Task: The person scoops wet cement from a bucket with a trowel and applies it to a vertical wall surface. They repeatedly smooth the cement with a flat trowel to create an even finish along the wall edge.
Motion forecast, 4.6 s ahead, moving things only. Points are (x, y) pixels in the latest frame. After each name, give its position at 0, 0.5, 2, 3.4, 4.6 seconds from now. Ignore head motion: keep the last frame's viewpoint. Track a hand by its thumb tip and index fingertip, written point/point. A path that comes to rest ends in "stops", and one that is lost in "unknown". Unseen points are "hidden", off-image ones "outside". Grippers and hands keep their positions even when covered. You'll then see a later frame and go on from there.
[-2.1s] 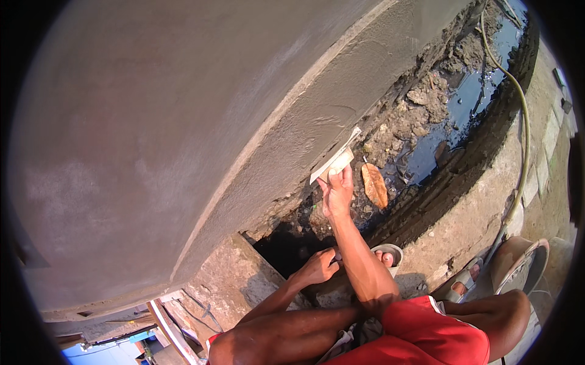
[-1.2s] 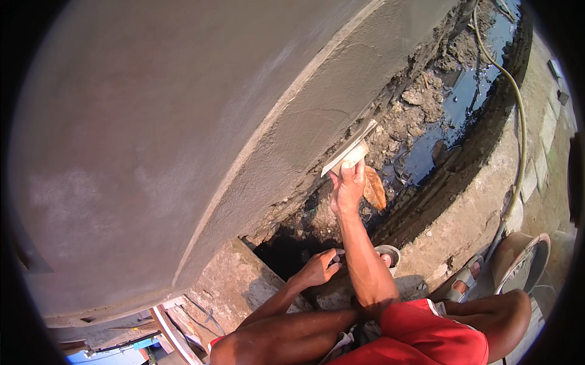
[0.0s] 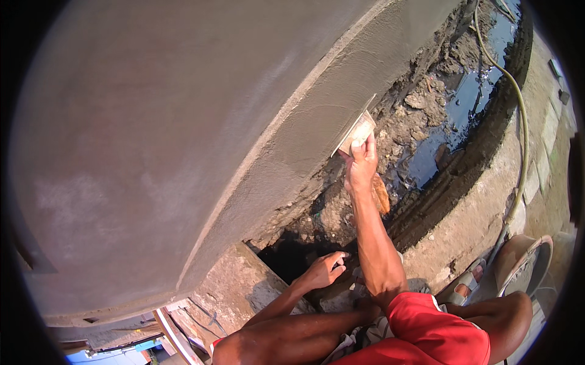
rectangular plastering float with wooden grip: (356, 130) (265, 190) (293, 158) (494, 197) (480, 221)
pointed metal trowel with wooden handle: hidden hidden hidden (510, 303) (522, 300)
left hand: (343, 268)/(346, 254) (341, 269)/(345, 263) (343, 272)/(347, 256) (480, 196)/(492, 173) (469, 219)/(479, 201)
right hand: (355, 141)/(366, 127) (282, 210)/(292, 177) (291, 180)/(311, 157) (513, 311)/(518, 305) (515, 319)/(513, 318)

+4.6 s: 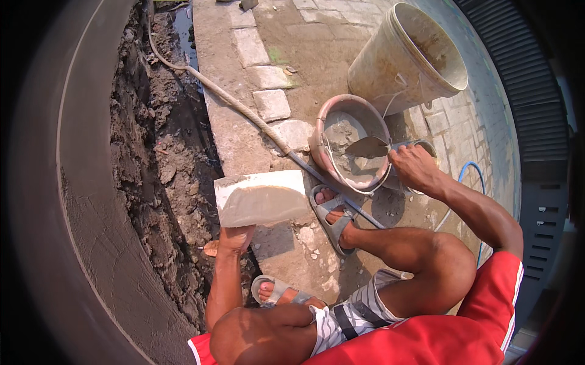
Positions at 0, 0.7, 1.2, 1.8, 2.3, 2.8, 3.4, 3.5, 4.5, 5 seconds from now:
rectangular plastering float with wooden grip: (261, 198) (271, 194) (279, 182) (308, 154) (298, 161) (288, 173) (280, 185) (273, 189) (243, 233) (262, 252)
pointed metal trowel with wooden handle: (384, 148) (372, 156) (378, 163) (393, 135) (374, 124) (379, 142) (402, 122) (403, 133) hidden hidden
left hand: (250, 214)/(245, 191) (263, 209)/(257, 190) (276, 201)/(266, 180) (304, 176)/(296, 154) (297, 183)/(290, 159) (287, 198)/(275, 174) (276, 210)/(265, 192) (273, 214)/(261, 195) (250, 270)/(224, 236) (256, 305)/(218, 266)
right hand: (399, 161)/(398, 162) (383, 166)/(387, 164) (396, 172)/(394, 170) (427, 168)/(415, 152) (408, 166)/(396, 139) (409, 181)/(396, 157) (434, 176)/(426, 146) (430, 172)/(421, 150) (254, 213)/(246, 220) (277, 226)/(267, 236)

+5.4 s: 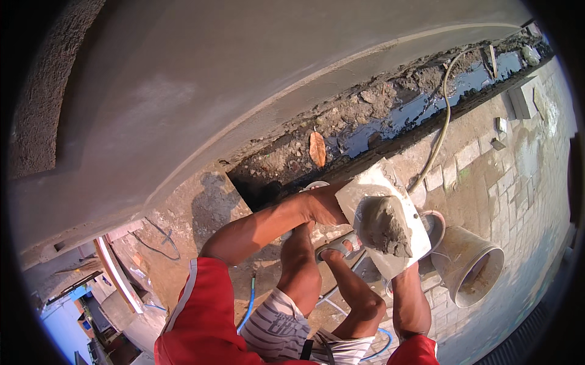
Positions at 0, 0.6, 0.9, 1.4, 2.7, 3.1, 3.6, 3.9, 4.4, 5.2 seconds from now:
rectangular plastering float with wooden grip: (384, 220) (351, 227) (326, 201) (294, 154) (280, 130) (263, 125) (221, 148) (284, 141) (283, 123) (232, 155)
left hand: (365, 219)/(385, 187) (238, 277)/(238, 247) (219, 266)/(223, 249) (187, 235)/(191, 220) (173, 240)/(177, 228) (173, 239)/(175, 228) (175, 243)/(179, 229) stops
right hand: (395, 223)/(385, 213) (369, 233)/(353, 208) (337, 211)/(328, 193) (292, 166)/(293, 157) (275, 135)/(291, 130) (256, 134)/(274, 129) (222, 159)/(237, 151) (278, 149)/(290, 143) (279, 131)/(294, 122) (232, 164)/(242, 151)

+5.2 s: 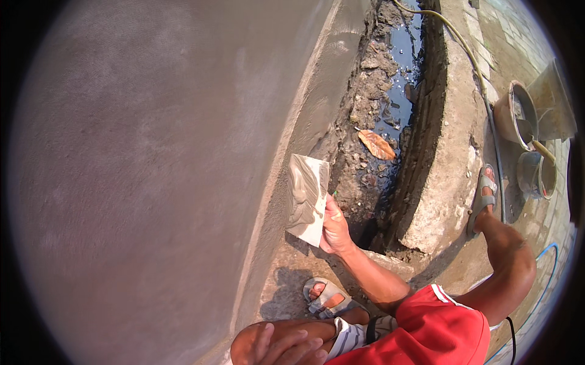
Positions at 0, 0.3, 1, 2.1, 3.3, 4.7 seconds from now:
rectangular plastering float with wooden grip: (308, 199) (348, 153) (319, 153) (321, 172) (329, 162) (336, 144)
left hand: outside/(321, 349) outside/(321, 351) outside/(316, 347) outside outside/(324, 361) outside/(329, 362)
right hand: (317, 208)/(317, 184) (351, 164)/(354, 148) (326, 167)/(334, 147) (323, 183)/(333, 166) (330, 172)/(336, 155) (338, 152)/(345, 138)

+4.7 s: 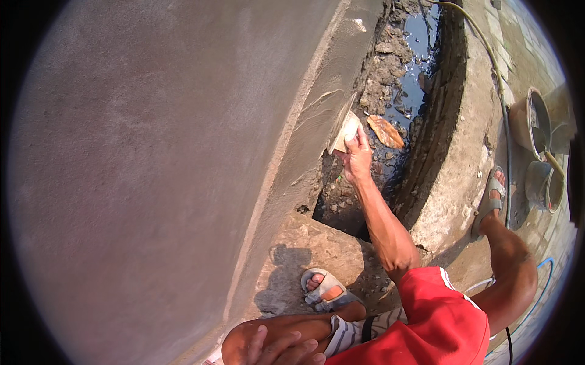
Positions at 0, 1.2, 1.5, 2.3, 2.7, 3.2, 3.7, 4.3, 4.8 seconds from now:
rectangular plastering float with wooden grip: (345, 128) (357, 108) (347, 105) (367, 118) (355, 92) (307, 115) (369, 91) (341, 108) (327, 162)
left hand: outside outside/(319, 356) outside/(320, 358) outside/(321, 341) (330, 364)/(322, 337) (334, 361)/(327, 335) (330, 359)/(324, 331) (326, 360)/(320, 338) (320, 364)/(319, 340)
right hand: (346, 136)/(355, 122) (363, 121)/(366, 108) (352, 117)/(360, 101) (371, 132)/(372, 116) (360, 100)/(366, 87) (323, 137)/(333, 106) (373, 105)/(376, 92) (348, 123)/(353, 105) (339, 176)/(336, 148)

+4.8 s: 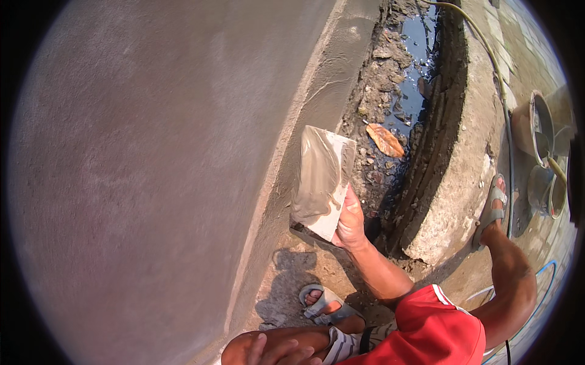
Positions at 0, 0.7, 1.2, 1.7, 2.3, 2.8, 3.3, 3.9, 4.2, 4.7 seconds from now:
rectangular plastering float with wooden grip: (323, 182) (361, 86) (318, 115) (379, 90) (355, 74) (312, 169) (356, 118) (300, 176) (332, 195) (353, 147)
left hand: outside/(311, 362) outside/(306, 349) outside/(308, 351) outside/(310, 346) outside/(298, 347) outside/(300, 351) outside/(294, 356) outside/(296, 359) outside outside
right hand: (335, 197)/(332, 168) (365, 96)/(371, 83) (329, 138)/(339, 110) (384, 105)/(387, 91) (362, 88)/(369, 69) (333, 184)/(331, 153) (363, 133)/(367, 118) (313, 201)/(317, 171) (341, 212)/(337, 188) (358, 161)/(362, 146)

